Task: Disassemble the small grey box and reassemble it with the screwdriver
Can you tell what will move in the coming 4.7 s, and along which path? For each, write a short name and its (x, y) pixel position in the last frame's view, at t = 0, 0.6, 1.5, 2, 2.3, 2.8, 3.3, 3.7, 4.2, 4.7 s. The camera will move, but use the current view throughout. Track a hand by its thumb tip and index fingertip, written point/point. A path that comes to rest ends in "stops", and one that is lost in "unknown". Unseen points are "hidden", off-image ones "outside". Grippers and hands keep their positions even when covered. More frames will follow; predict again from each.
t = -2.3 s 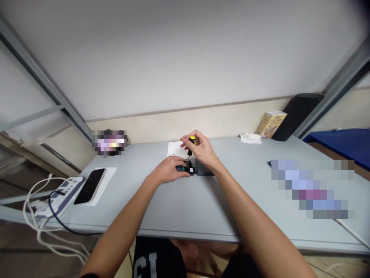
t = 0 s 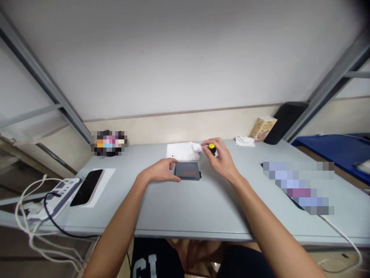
black and yellow screwdriver: (212, 148) (199, 152) (198, 153) (195, 152) (199, 149) (199, 149) (201, 148) (200, 150) (199, 151) (196, 152)
small grey box with circuit board: (187, 172) (185, 164) stops
grey box cover with red lettering: (187, 170) (185, 159) stops
left hand: (181, 181)/(178, 167) (178, 158)/(170, 173) (167, 155)/(169, 154) (168, 155)/(171, 154) (172, 153)/(175, 153) (174, 155)/(175, 158) (175, 155)/(178, 159) (172, 153)/(177, 155) (174, 159)/(178, 159) (160, 151)/(164, 152)
right hand: (205, 147)/(202, 147) (196, 150)/(196, 151) (196, 151)/(196, 151) (200, 148)/(198, 148) (206, 144)/(200, 146) (206, 143)/(201, 146) (208, 143)/(203, 146) (206, 144)/(202, 147) (204, 145)/(201, 148) (200, 148)/(200, 148)

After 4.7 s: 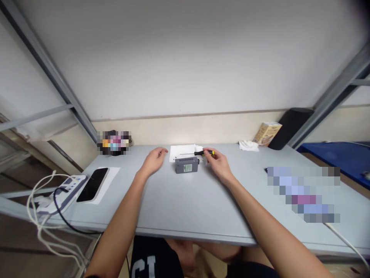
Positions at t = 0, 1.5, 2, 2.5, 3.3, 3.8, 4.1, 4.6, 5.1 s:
black and yellow screwdriver: (199, 154) (217, 150) (216, 152) stops
left hand: (164, 151)/(168, 153) (188, 160)/(190, 154) (192, 164)/(195, 158) stops
right hand: (204, 150)/(203, 151) (223, 142)/(220, 147) (221, 146)/(221, 149) stops

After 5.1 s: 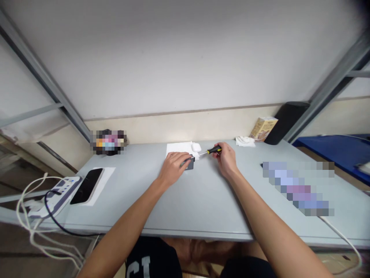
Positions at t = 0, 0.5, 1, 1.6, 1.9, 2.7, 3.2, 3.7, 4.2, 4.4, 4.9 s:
black and yellow screwdriver: (212, 151) (214, 149) (224, 146) (209, 148) (210, 148) (193, 153) (201, 147) (199, 149) (197, 149) stops
grey box cover with red lettering: (187, 159) (187, 159) (189, 158) (184, 161) (181, 159) (182, 173) (182, 166) (183, 161) stops
left hand: (190, 160)/(192, 158) (189, 161)/(192, 159) (188, 161)/(192, 160) (185, 166)/(186, 156) (177, 162)/(175, 159) (172, 177)/(177, 161) (174, 165)/(174, 164) (172, 152)/(176, 158) (172, 151)/(175, 155) (173, 152)/(175, 155) (175, 153)/(177, 157)
right hand: (218, 143)/(217, 147) (220, 143)/(218, 146) (232, 141)/(230, 144) (215, 140)/(213, 146) (217, 140)/(214, 147) (194, 154)/(193, 152) (208, 143)/(205, 145) (207, 143)/(202, 146) (204, 144)/(200, 147) stops

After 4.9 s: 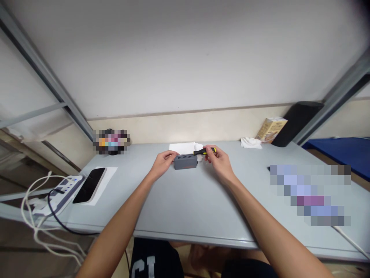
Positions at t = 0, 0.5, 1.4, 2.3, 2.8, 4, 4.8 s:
black and yellow screwdriver: (200, 152) (203, 151) (196, 152) (217, 151) (216, 152) (218, 166) (209, 168)
small grey box with circuit board: (186, 162) (183, 165) (182, 165) (184, 166) (185, 166) (186, 171) (187, 171)
left hand: (177, 154)/(179, 157) (176, 157)/(177, 161) (165, 150)/(167, 153) (190, 164)/(191, 156) (190, 164)/(191, 160) (180, 160)/(182, 163) (179, 169)/(182, 167)
right hand: (206, 146)/(203, 149) (210, 145)/(206, 149) (200, 150)/(198, 148) (221, 141)/(221, 150) (220, 143)/(221, 152) (230, 146)/(225, 158) (212, 155)/(210, 164)

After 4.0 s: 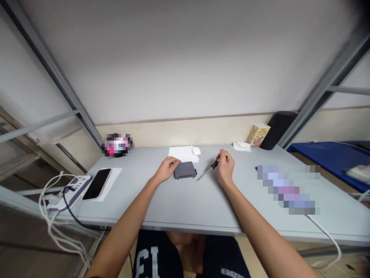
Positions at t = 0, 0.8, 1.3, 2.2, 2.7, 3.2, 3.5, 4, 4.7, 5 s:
black and yellow screwdriver: (213, 166) (204, 167) (208, 167) (211, 162) (212, 161) (211, 158) (208, 162) (202, 168) (197, 161) (197, 164)
small grey box with circuit board: (185, 171) (186, 171) (185, 172) (184, 171) (184, 171) (186, 173) (176, 176) (176, 177) (173, 180) (174, 181)
grey box cover with red lettering: (185, 170) (186, 170) (185, 170) (185, 170) (185, 170) (186, 172) (176, 175) (176, 175) (173, 179) (174, 179)
left hand: (179, 161)/(181, 164) (179, 169)/(181, 167) (179, 170)/(182, 168) (176, 154)/(177, 156) (170, 154)/(173, 155) (179, 167)/(180, 161) (176, 162)/(180, 162) (180, 166)/(182, 165) (168, 162)/(172, 163) (174, 163)/(176, 164)
right hand: (222, 148)/(218, 159) (207, 156)/(205, 164) (214, 153)/(212, 162) (221, 150)/(215, 158) (222, 150)/(217, 157) (221, 151)/(216, 155) (217, 152)/(212, 159) (207, 155)/(205, 164) (201, 159)/(199, 160) (202, 158)/(200, 162)

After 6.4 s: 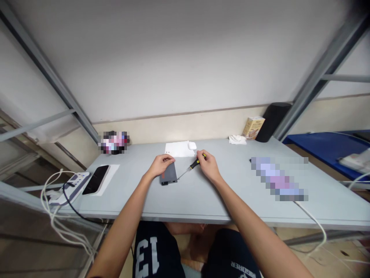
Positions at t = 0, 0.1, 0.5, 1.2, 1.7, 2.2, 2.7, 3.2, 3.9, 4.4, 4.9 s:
black and yellow screwdriver: (194, 164) (193, 164) (195, 161) (195, 155) (197, 154) (199, 154) (205, 152) (199, 167) (204, 166) (195, 168) (205, 166)
small grey box with circuit board: (168, 175) (168, 174) (168, 174) (177, 169) (177, 169) (177, 169) (178, 169) (187, 167) (187, 167) (186, 167) (181, 167)
grey box cover with red lettering: (168, 173) (168, 173) (168, 173) (177, 168) (177, 168) (177, 168) (178, 168) (187, 166) (188, 166) (187, 166) (198, 164)
left hand: (174, 160)/(174, 162) (174, 160)/(174, 162) (173, 159)/(173, 162) (174, 157)/(176, 155) (166, 152)/(168, 154) (167, 153)/(169, 153) (176, 177)/(180, 160) (188, 175)/(189, 160) (189, 174)/(190, 159) (188, 181)/(189, 157) (181, 176)/(183, 160)
right hand: (197, 151)/(198, 160) (197, 151)/(198, 160) (202, 149)/(201, 157) (200, 148)/(198, 153) (205, 147)/(201, 153) (206, 146)/(203, 152) (212, 144)/(209, 149) (197, 150)/(197, 158) (198, 153)/(201, 159) (194, 150)/(194, 159) (206, 147)/(207, 155)

